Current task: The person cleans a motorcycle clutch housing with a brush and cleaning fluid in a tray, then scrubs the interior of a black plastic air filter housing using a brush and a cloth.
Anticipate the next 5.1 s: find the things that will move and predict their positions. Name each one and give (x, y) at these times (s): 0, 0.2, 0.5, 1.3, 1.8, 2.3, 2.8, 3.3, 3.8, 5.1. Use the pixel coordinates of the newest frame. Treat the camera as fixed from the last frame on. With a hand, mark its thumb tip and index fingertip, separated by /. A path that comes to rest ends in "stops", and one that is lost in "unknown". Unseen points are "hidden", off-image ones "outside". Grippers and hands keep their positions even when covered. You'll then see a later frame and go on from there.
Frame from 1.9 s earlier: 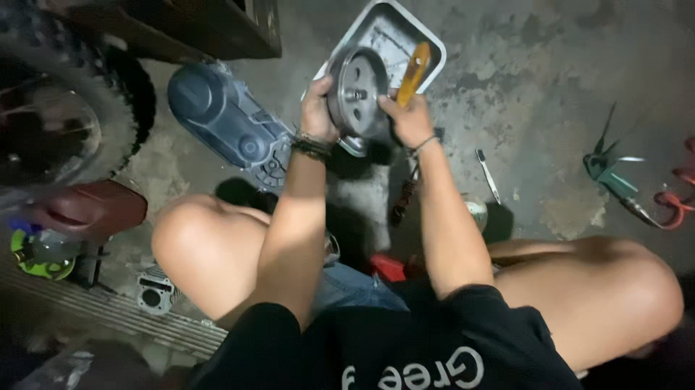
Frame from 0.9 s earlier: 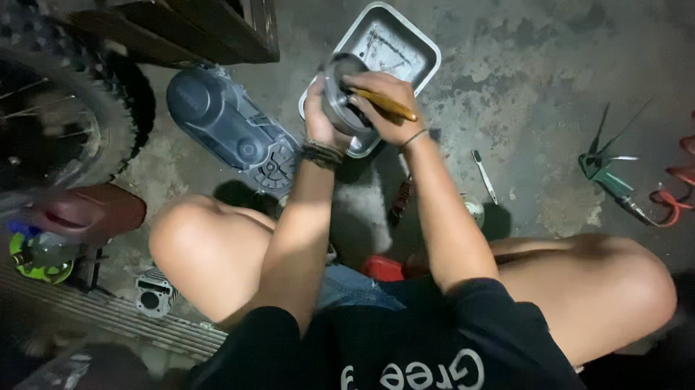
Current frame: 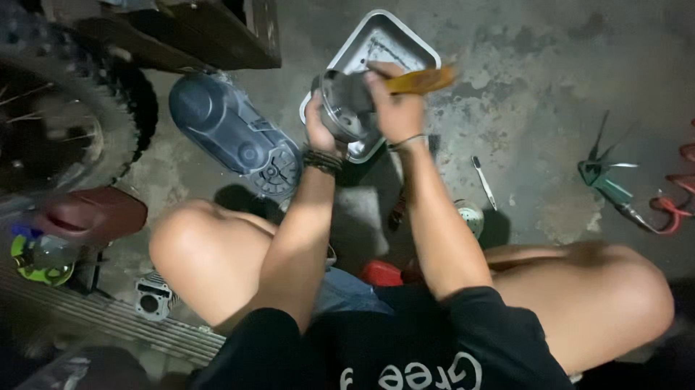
round metal clutch housing: (345, 106) (351, 106) (352, 109) (342, 109) (356, 128) (353, 107) (339, 103) (339, 108) (347, 106) (360, 117)
yellow-handled paintbrush: (400, 85) (414, 78) (406, 81) (431, 81) (390, 91) (415, 88) (413, 81) (410, 81) (407, 70) (402, 67)
left hand: (321, 85)/(338, 84) (322, 92)/(338, 90) (330, 80)/(348, 82) (322, 99)/(336, 95) (312, 89)/(361, 95) (319, 88)/(350, 79) (311, 92)/(340, 82) (301, 101)/(333, 80) (313, 95)/(342, 80) (319, 96)/(355, 83)
right hand: (370, 75)/(371, 67) (382, 81)/(381, 80) (378, 73)/(376, 65) (415, 82)/(420, 87) (377, 105)/(389, 112) (388, 73)/(383, 67) (386, 70)/(380, 79) (378, 68)/(375, 83) (386, 58)/(382, 67) (364, 82)/(372, 83)

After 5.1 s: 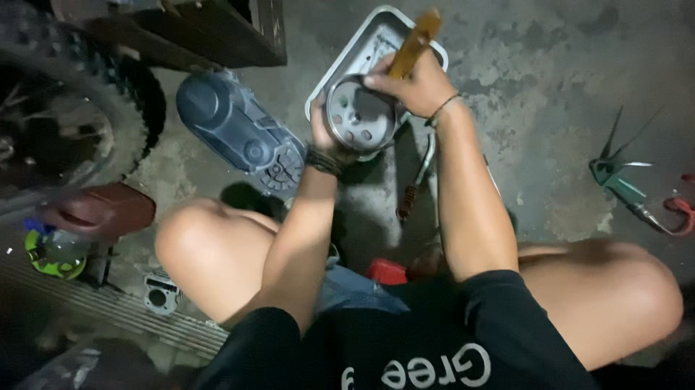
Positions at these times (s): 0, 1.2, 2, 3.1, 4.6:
round metal clutch housing: (362, 114) (342, 87) (362, 115) (350, 101) (342, 109)
yellow-handled paintbrush: (404, 63) (417, 80) (415, 78) (435, 67) (377, 90)
left hand: (321, 93)/(357, 80) (316, 87)/(336, 76) (335, 92)/(359, 86) (316, 86)/(334, 79) (305, 91)/(325, 78)
right hand: (365, 78)/(374, 79) (394, 79)/(409, 97) (394, 55)/(401, 85) (406, 46)/(408, 52) (339, 84)/(338, 72)

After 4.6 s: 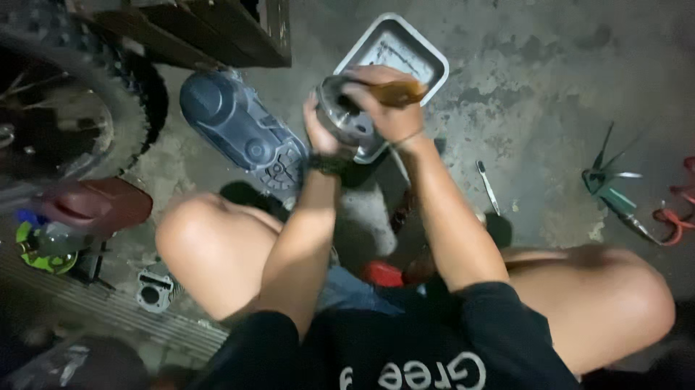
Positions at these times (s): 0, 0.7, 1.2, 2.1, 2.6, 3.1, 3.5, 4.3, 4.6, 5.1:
round metal clutch housing: (346, 112) (346, 99) (337, 104) (338, 93) (349, 108) (353, 97) (344, 95) (345, 78) (351, 81) (356, 78)
yellow-handled paintbrush: (383, 93) (396, 90) (427, 94) (396, 94) (455, 82) (366, 111) (363, 108) (476, 37) (458, 57) (421, 69)
left hand: (311, 93)/(331, 81) (327, 79)/(347, 75) (301, 71)/(329, 72) (277, 88)/(321, 76) (299, 95)/(329, 110) (320, 87)/(340, 109) (311, 83)/(331, 111) (307, 25)/(311, 71) (303, 32)/(312, 74) (295, 39)/(297, 17)
right hand: (346, 86)/(345, 75) (371, 80)/(373, 84) (406, 68)/(399, 73) (366, 96)/(363, 86) (455, 61)/(442, 54) (352, 93)/(350, 96) (356, 89)/(352, 80) (453, 7)/(447, 23) (428, 25)/(423, 24) (399, 58)/(427, 39)

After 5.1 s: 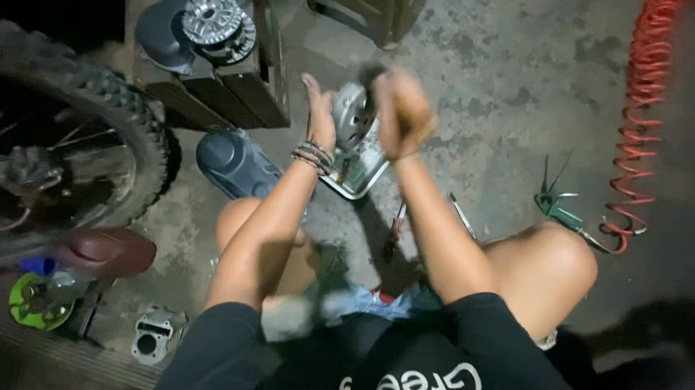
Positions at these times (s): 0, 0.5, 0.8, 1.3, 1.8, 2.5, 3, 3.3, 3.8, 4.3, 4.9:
round metal clutch housing: (352, 117) (348, 91) (342, 92) (357, 117) (360, 116) (357, 104) (357, 108) (365, 107) (361, 112) (354, 105) (370, 99)
yellow-handled paintbrush: (402, 108) (375, 146) (369, 138) (426, 45) (428, 57) (407, 113) (407, 111) (418, 110) (461, 91) (411, 102) (430, 92)
left hand: (307, 88)/(305, 76) (282, 62)/(292, 61) (280, 68)/(292, 63) (329, 73)/(328, 63) (342, 107)/(339, 97) (311, 78)/(322, 91) (336, 67)/(329, 103) (341, 77)/(340, 114) (331, 77)/(328, 113) (305, 73)/(307, 64) (352, 68)/(343, 106)
right hand: (384, 101)/(404, 87) (357, 127)/(354, 134) (350, 113)/(344, 117) (403, 25)/(405, 56) (409, 43)/(417, 57) (391, 100)/(386, 98) (394, 94)/(393, 93) (406, 78)/(386, 87) (461, 69)/(452, 76) (399, 87)/(394, 97) (424, 60)/(406, 82)

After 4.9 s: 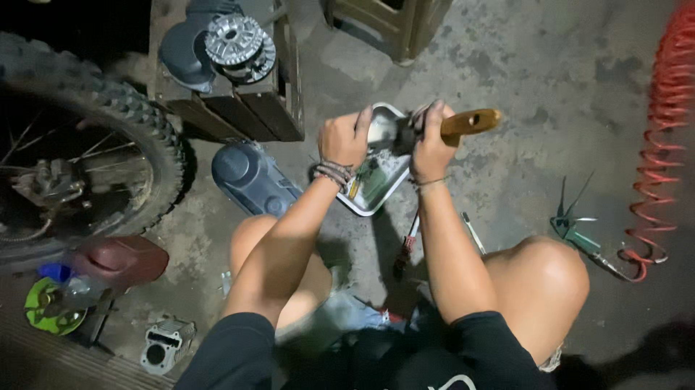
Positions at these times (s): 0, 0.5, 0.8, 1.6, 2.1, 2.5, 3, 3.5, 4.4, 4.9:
round metal clutch housing: (382, 132) (379, 147) (365, 128) (383, 137) (388, 143) (383, 137) (388, 134) (379, 154) (385, 139) (382, 142)
yellow-handled paintbrush: (443, 128) (485, 116) (449, 130) (443, 118) (463, 111) (443, 120) (436, 116) (466, 109) (429, 127) (442, 115)
left hand: (365, 102)/(355, 138) (352, 104)/(351, 139) (323, 89)/(333, 108) (368, 105)/(361, 144) (367, 119)/(357, 148) (334, 120)/(347, 115) (369, 106)/(360, 140) (352, 125)/(354, 121) (357, 106)/(356, 122) (354, 123)/(351, 122)
right hand: (438, 97)/(420, 117) (496, 87)/(466, 116) (448, 105)/(440, 111) (435, 97)/(423, 117) (471, 90)/(446, 120) (434, 102)/(432, 122) (415, 102)/(415, 125) (468, 98)/(461, 104) (416, 111)/(415, 123) (445, 94)/(416, 124)

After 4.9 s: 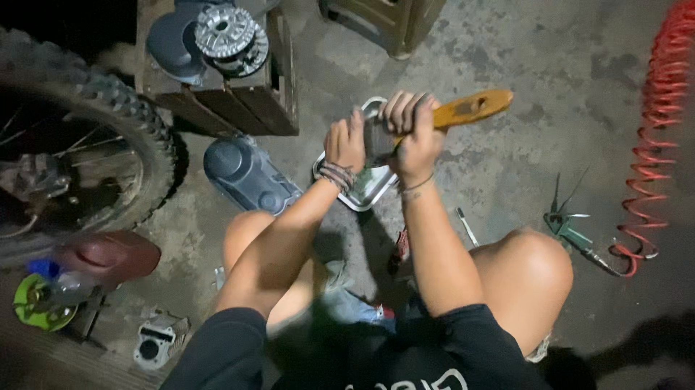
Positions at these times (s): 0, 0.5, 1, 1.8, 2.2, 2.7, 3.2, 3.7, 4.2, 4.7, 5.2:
round metal clutch housing: (377, 143) (370, 131) (380, 136) (367, 149) (352, 113) (336, 91) (353, 109) (339, 110) (360, 128) (379, 124) (372, 105)
yellow-handled paintbrush: (437, 118) (473, 102) (428, 115) (442, 100) (402, 118) (398, 137) (435, 117) (441, 128) (446, 122) (426, 128) (463, 128)
left hand: (349, 124)/(346, 123) (337, 112)/(334, 95) (357, 105)/(363, 117) (344, 107)/(346, 135) (331, 85)/(327, 117) (293, 74)/(297, 77) (329, 77)/(335, 106) (280, 97)/(294, 96) (360, 128)/(338, 125) (394, 151)/(366, 135) (355, 110)/(353, 99)
right hand: (439, 97)/(410, 127) (474, 83)/(446, 107) (412, 103)/(415, 120) (442, 77)/(418, 98) (414, 105)/(394, 93) (378, 123)/(375, 109) (413, 94)/(410, 86) (423, 108)/(428, 105) (431, 107)/(433, 106) (408, 116)/(399, 126) (470, 99)/(450, 101)

